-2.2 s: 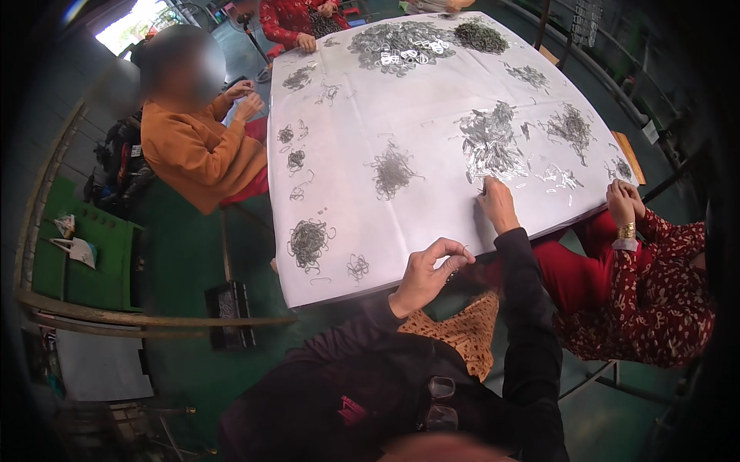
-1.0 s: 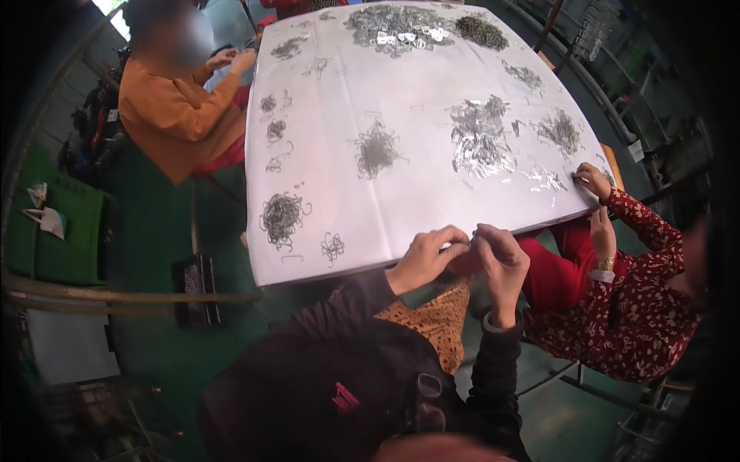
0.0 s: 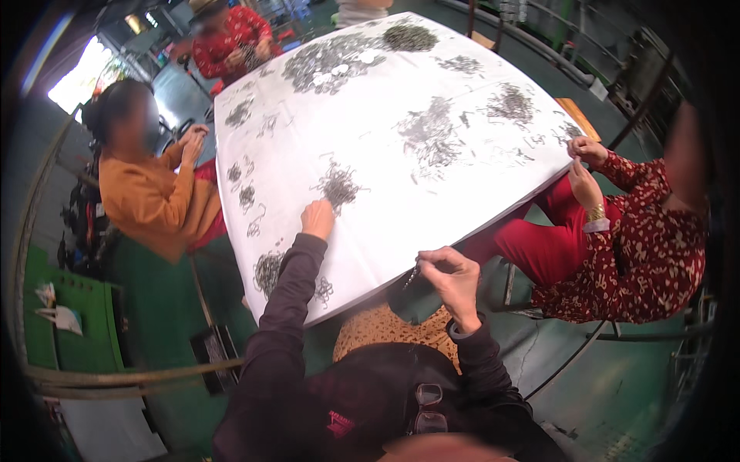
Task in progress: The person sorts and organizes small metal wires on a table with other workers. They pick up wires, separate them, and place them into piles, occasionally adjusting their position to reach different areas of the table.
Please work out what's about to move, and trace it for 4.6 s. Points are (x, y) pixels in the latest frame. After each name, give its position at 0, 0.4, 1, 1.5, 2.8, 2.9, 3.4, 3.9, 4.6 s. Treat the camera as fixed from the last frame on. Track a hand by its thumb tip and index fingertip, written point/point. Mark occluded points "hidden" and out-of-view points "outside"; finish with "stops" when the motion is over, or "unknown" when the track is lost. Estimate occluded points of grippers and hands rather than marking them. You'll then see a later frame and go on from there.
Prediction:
chain of wire hooks and metal strips: (410, 275) (422, 277) (420, 287) (435, 277) (434, 268) (444, 259) (431, 264) (437, 258) (431, 271)
left hand: (331, 211)/(324, 213) (324, 193)/(323, 194) (401, 207)/(401, 207) (441, 265)/(444, 261) (437, 257)/(438, 252) (442, 256)/(444, 250) (431, 244)/(421, 224) (342, 198)/(337, 198) (447, 247)/(448, 236)
right hand: (424, 263)/(421, 255) (426, 265)/(422, 256) (435, 268)/(434, 262) (453, 267)/(452, 257) (444, 225)/(443, 217) (453, 237)/(453, 229) (457, 239)/(459, 233) (453, 243)/(454, 230) (454, 245)/(453, 234)

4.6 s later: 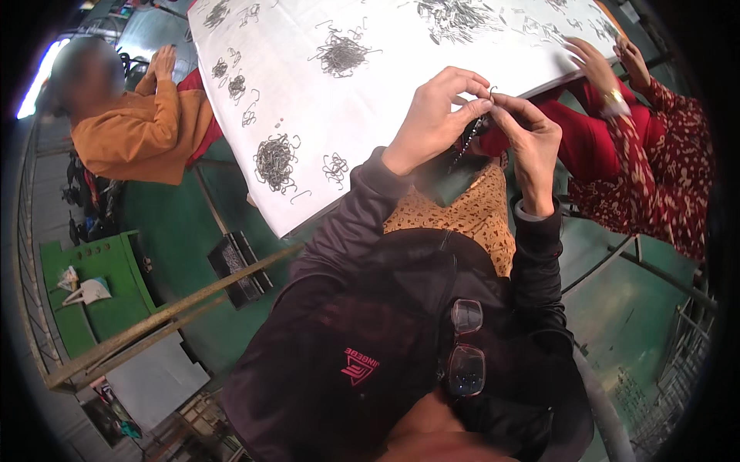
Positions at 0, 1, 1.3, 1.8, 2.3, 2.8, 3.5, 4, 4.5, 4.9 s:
chain of wire hooks and metal strips: (469, 136) (468, 122) (482, 130) (480, 121) (478, 115) (482, 109) (457, 132) (465, 148) (491, 137) (612, 222)
left hand: (489, 106)/(489, 94) (472, 113)/(472, 108) (474, 122)/(473, 117) (480, 123)/(473, 113) (479, 120)/(473, 111) (477, 116)/(471, 106) (345, 77)/(342, 76) (342, 82)/(339, 82) (517, 104)/(517, 89) (654, 95)/(657, 91)
right hand: (495, 107)/(493, 94) (499, 44)/(492, 39) (508, 53)/(496, 32) (484, 75)/(476, 70) (486, 90)/(481, 74) (492, 102)/(493, 84) (488, 104)/(487, 89) (498, 111)/(497, 94) (517, 106)/(520, 85) (655, 149)/(673, 137)

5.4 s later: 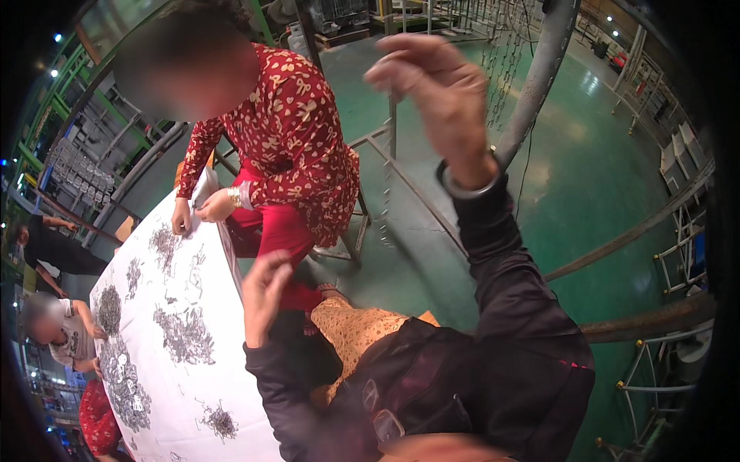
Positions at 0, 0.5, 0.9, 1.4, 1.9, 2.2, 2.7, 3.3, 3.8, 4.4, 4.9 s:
chain of wire hooks and metal strips: (387, 185) (557, 125) (564, 100) (554, 70) hidden hidden hidden hidden hidden hidden hidden
left hand: (286, 269)/(287, 260) (286, 331)/(288, 327) (285, 333)/(285, 331) (286, 335)/(286, 333) (302, 307)/(301, 303) (239, 402)/(242, 408) (241, 417)/(242, 423) (249, 419)/(246, 419) (239, 378)/(240, 379) (255, 368)/(250, 364) (240, 371)/(239, 370)
right hand: (394, 66)/(380, 49) outside outside outside (430, 78)/(432, 61) (275, 169)/(274, 153) (229, 319)/(219, 324) (220, 321)/(220, 323) (250, 354)/(245, 350) (254, 352)/(248, 349) (232, 338)/(224, 338)

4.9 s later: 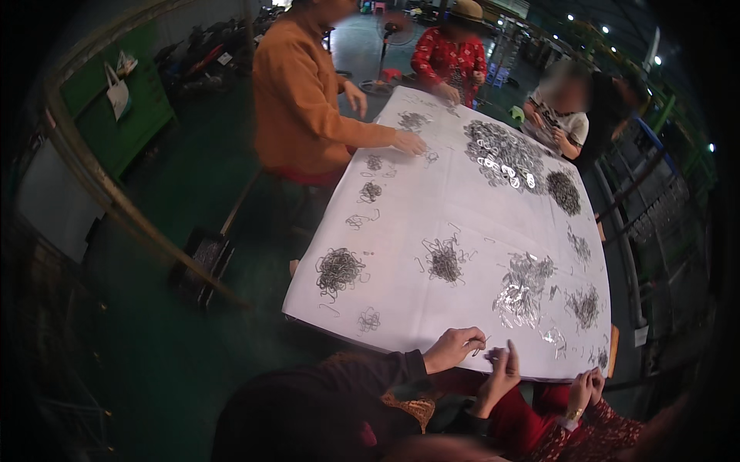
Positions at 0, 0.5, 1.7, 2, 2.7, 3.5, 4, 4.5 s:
short chain of wire hooks and metal strips: (478, 349) (477, 353) (476, 358) (477, 359) (485, 374) (481, 375) (481, 388) (488, 389)
left hand: (480, 344)/(480, 341) (477, 353)/(477, 350) (477, 359)/(477, 354) (476, 359)/(476, 356) (476, 377)/(477, 372) (429, 265)/(429, 263) (466, 322)/(465, 317) (481, 388)/(485, 383)
right hand: (502, 352)/(506, 341) (511, 326)/(510, 320) (507, 330)/(506, 327) (507, 329)/(508, 324) (494, 373)/(504, 363) (495, 372)/(499, 366) (488, 388)/(492, 384) (481, 394)/(487, 390)

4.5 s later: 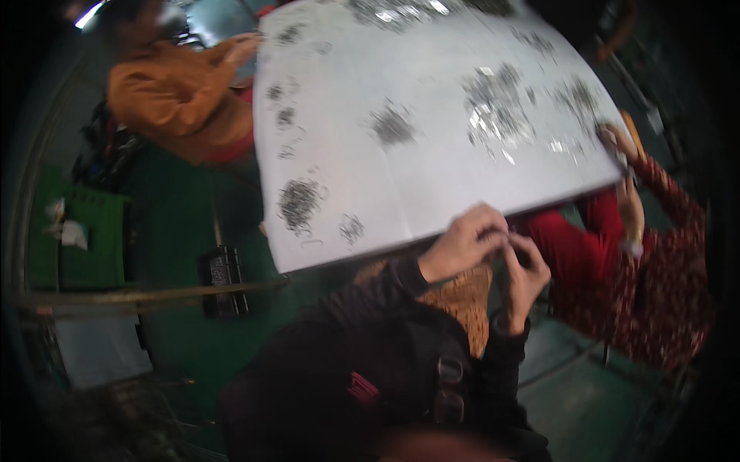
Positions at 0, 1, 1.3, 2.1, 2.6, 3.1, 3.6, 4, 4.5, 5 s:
short chain of wire hooks and metal strips: (509, 236) (486, 231) (504, 217) (501, 237) (509, 243) (499, 253) (507, 247) (506, 247) (498, 234) (480, 239)
left hand: (499, 239)/(501, 231) (481, 230)/(481, 224) (493, 221)/(492, 214) (421, 147)/(407, 122) (398, 108)/(387, 102) (388, 167)/(385, 163) (505, 236)/(506, 230) (503, 242)/(504, 235) (492, 232)/(491, 230) (475, 235)/(475, 231)
right hand: (504, 246)/(508, 238) (506, 166)/(503, 159) (511, 215)/(512, 204) (510, 230)/(513, 221) (521, 240)/(524, 230) (514, 246)/(517, 236) (509, 251)/(511, 241) (506, 252)/(511, 239) (509, 153)/(506, 151) (483, 160)/(480, 155)

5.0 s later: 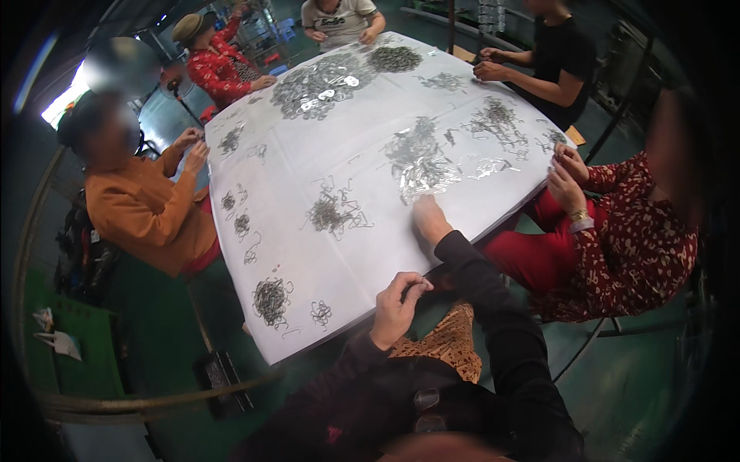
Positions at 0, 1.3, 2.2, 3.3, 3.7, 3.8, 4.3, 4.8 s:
short chain of wire hooks and metal strips: (428, 286) (435, 287) (447, 265) (448, 273) (439, 284) (439, 286) (431, 297) (437, 277)
left hand: (422, 285)/(421, 281) (429, 284)/(429, 281) (431, 270)/(427, 255) (441, 275)/(440, 272) (435, 272)/(438, 267) (433, 273)/(437, 269) (427, 278)/(430, 275) (434, 272)/(434, 270)
right hand: (422, 213)/(418, 210) (415, 227)/(413, 223) (453, 260)/(452, 251) (455, 277)/(454, 268) (448, 280)/(446, 269) (458, 269)/(455, 255) (430, 217)/(428, 213) (451, 247)/(450, 243)

